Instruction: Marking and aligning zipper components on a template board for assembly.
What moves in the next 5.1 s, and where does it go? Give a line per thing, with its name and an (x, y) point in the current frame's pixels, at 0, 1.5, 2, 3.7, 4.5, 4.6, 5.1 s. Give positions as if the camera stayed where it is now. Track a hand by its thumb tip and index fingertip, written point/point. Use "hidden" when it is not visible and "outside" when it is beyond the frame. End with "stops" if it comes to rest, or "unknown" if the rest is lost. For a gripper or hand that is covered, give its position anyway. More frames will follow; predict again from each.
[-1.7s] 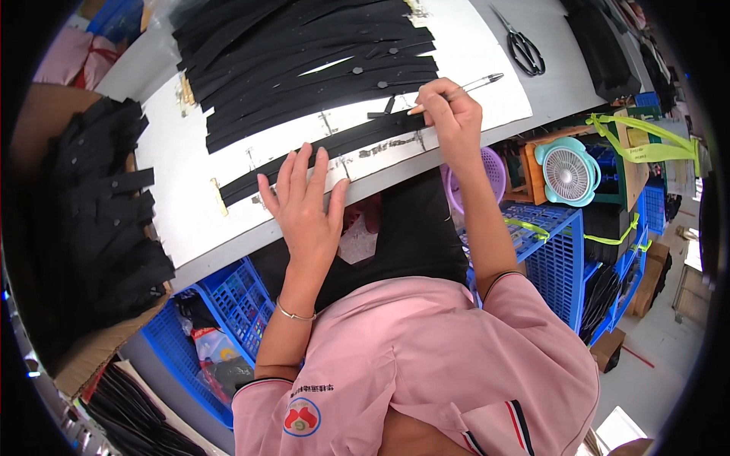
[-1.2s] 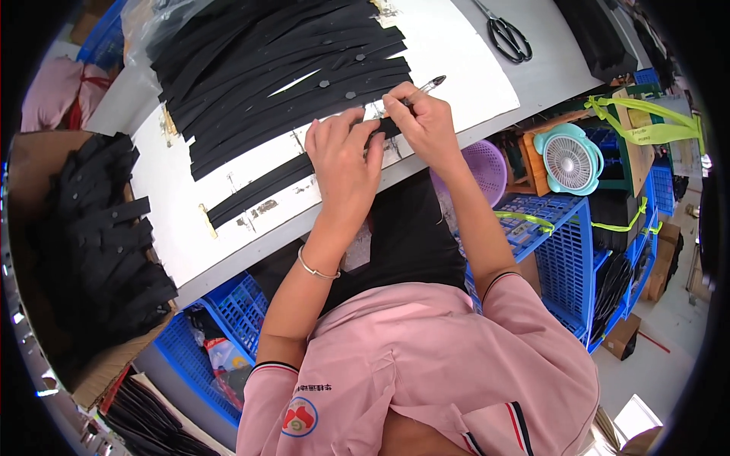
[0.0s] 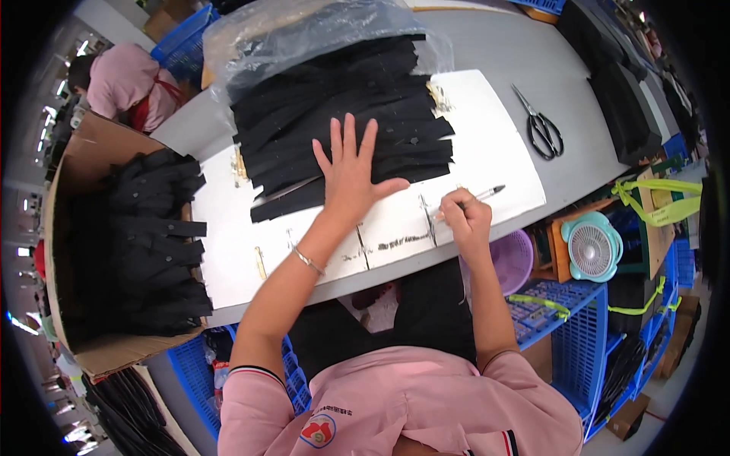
marking pen: (471, 202) (360, 92) (355, 94) (202, 209) (176, 265) (177, 264) (171, 267)
flat batch of black zippers: (336, 120) (312, 23) (312, 12) (178, 102) stops
clear plastic bag: (319, 40) (335, 38) (327, 39) (149, 166) stops
heap of black zippers: (131, 245) (131, 245) (131, 245) (131, 245) (154, 261) (157, 265) (151, 258)
left hand: (402, 181)/(372, 122) (316, 26)/(318, 7) (290, 16)/outside (185, 290)/(157, 300) (181, 292)/(171, 315) (179, 283)/(172, 302) (198, 294)/(169, 306)
right hand: (446, 201)/(443, 208) (349, 120)/(353, 101) (346, 121)/(350, 102) (192, 207)/(174, 204) (172, 280)/(159, 258) (171, 279)/(159, 255) (171, 293)/(155, 256)

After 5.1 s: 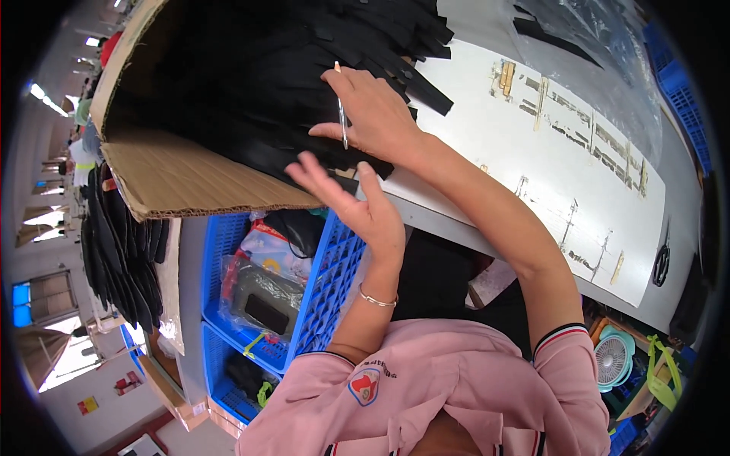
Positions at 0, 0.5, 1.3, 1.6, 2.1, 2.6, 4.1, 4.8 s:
marking pen: (341, 106) (333, 100) (563, 186) (626, 411) (591, 449) (601, 335) (614, 281) (549, 202)
heap of black zippers: (302, 80) (296, 74) (304, 84) (321, 82) stops
black zipper: hidden hidden hidden hidden hidden (406, 142) (546, 218) (552, 221)
left hand: (371, 161)/(307, 148) (329, 125)/(282, 142) (389, 165)/(341, 163) (395, 147)/(342, 149) (424, 184)/(426, 151) (436, 160)/(437, 156) (496, 231)/(503, 195) unknown
right hand: (316, 134)/(329, 80) (328, 113)/(315, 76) (523, 167)/(507, 143) unknown

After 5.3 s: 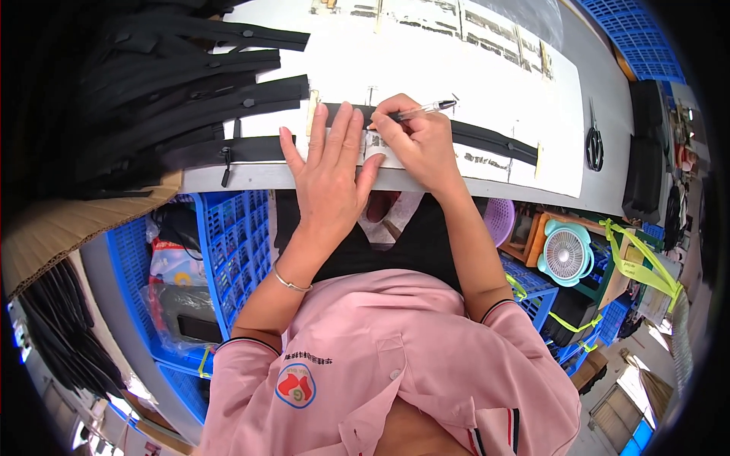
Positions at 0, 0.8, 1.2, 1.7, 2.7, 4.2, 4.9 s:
marking pen: (413, 113) (493, 127) (484, 126) (481, 131) (532, 142) (554, 159) (546, 161)
black zipper: (439, 129) (427, 129) (434, 130) (436, 129) (424, 130) (444, 76) (444, 76)
black zipper: hidden hidden hidden hidden hidden (228, 103) (354, 118)
left hand: (374, 158)/(359, 115) (364, 158)/(353, 115) (435, 148)/(437, 129) (434, 138)/(435, 131) (496, 153)/(500, 144) (393, 117)/(405, 88) (407, 115)/(415, 97)
right hand: (379, 118)/(378, 120) (466, 117)/(463, 121) (458, 118)/(458, 121) (456, 128)/(453, 133) (516, 134)/(510, 136) (533, 141)/(528, 142) (530, 136)/(528, 126)

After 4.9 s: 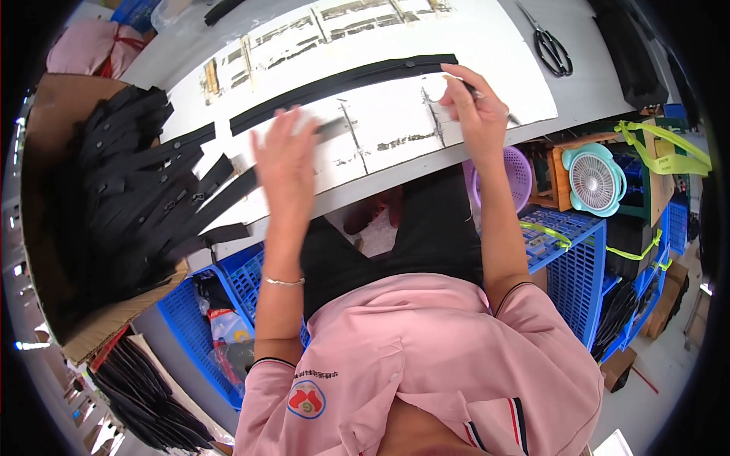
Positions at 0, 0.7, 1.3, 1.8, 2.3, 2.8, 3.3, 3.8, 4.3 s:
marking pen: (481, 98) (481, 152) (493, 140) (315, 128) (308, 138) (308, 147) (393, 107) (391, 107) (382, 119)
black zipper: (245, 182) (351, 133) (334, 143) (337, 143) (335, 144) (349, 138) (342, 141) (350, 137) (349, 136)
left hand: (315, 141)/(314, 120) (337, 181)/(315, 146) (313, 194)/(282, 164) (318, 190)/(278, 164) (319, 191)/(277, 166) (317, 192)/(278, 167) (312, 193)/(273, 167) (351, 146)/(346, 140) (351, 148)/(346, 141)
right hand: (446, 83)/(440, 74) (466, 129)/(466, 106) (474, 117)/(467, 98) (286, 145)/(291, 145) (282, 148)/(289, 149) (287, 164)/(297, 163) (359, 113)/(363, 117) (361, 115)/(366, 116) (361, 128)/(364, 130)

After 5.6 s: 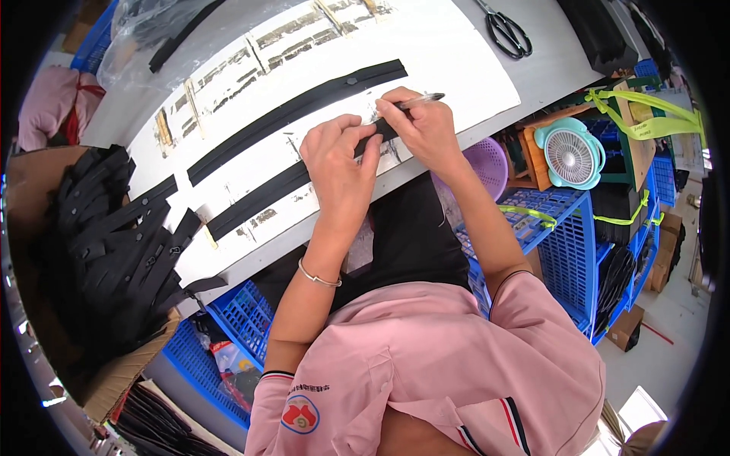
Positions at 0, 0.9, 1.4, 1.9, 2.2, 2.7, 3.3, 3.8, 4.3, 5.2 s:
marking pen: (411, 104) (453, 106) (456, 100) (438, 103) (405, 179) (437, 162) (382, 166) (268, 167) (268, 174) (340, 127)
black zipper: (302, 174) (311, 167) (290, 109) stops
black zipper: hidden (157, 263) (157, 263) (200, 243) (256, 203) (283, 185) (254, 206) (234, 225) (234, 226) (266, 197)
left hand: (376, 140)/(371, 131) (366, 177)/(350, 150) (254, 194)/(226, 167) (278, 163)/(273, 152) (352, 139)/(354, 110) (302, 218)/(278, 189) (279, 229)/(238, 206) stops
right hand: (380, 106)/(382, 110) (422, 108)/(415, 117) (424, 97)/(417, 104) (406, 97)/(398, 96) (375, 152)/(371, 128) (420, 141)/(424, 110) (329, 155)/(322, 141) (243, 186)/(250, 184) (244, 193)/(251, 190) (309, 138)/(317, 144)

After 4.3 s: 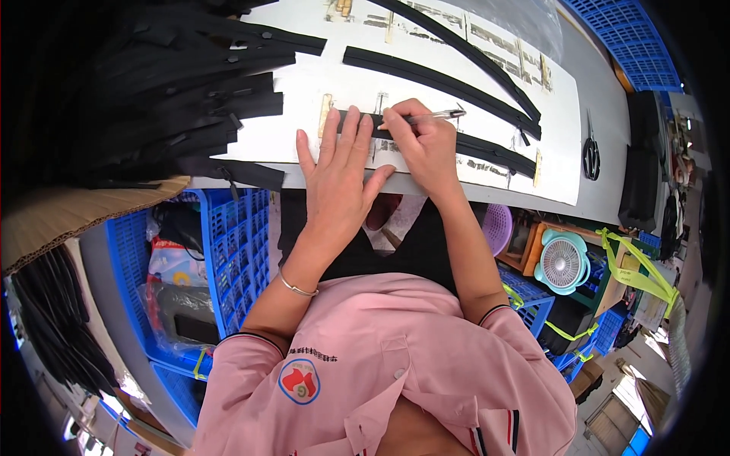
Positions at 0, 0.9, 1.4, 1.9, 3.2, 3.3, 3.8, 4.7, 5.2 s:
marking pen: (423, 119) (492, 135) (486, 135) (478, 138) (533, 194) (533, 195) (544, 182) (527, 160) (525, 153)
black zipper: (445, 138) (456, 139) (471, 140) (474, 139) (524, 159) (523, 158) (517, 152) (494, 149) (473, 152)
left hand: (388, 170)/(367, 121) (379, 169)/(362, 119) (443, 150)/(443, 139) (439, 148)/(441, 140) (496, 169)/(511, 142) (490, 169)/(505, 144) (494, 161)/(494, 156) (494, 161)/(494, 157) (490, 158)/(488, 155)
right hand: (388, 114)/(390, 116) (467, 122)/(464, 131) (464, 122)/(463, 129) (458, 131)/(456, 139) (523, 169)/(528, 163) (522, 169)/(527, 164) (527, 161)/(529, 157) (509, 151)/(505, 153) (505, 153)/(498, 154)

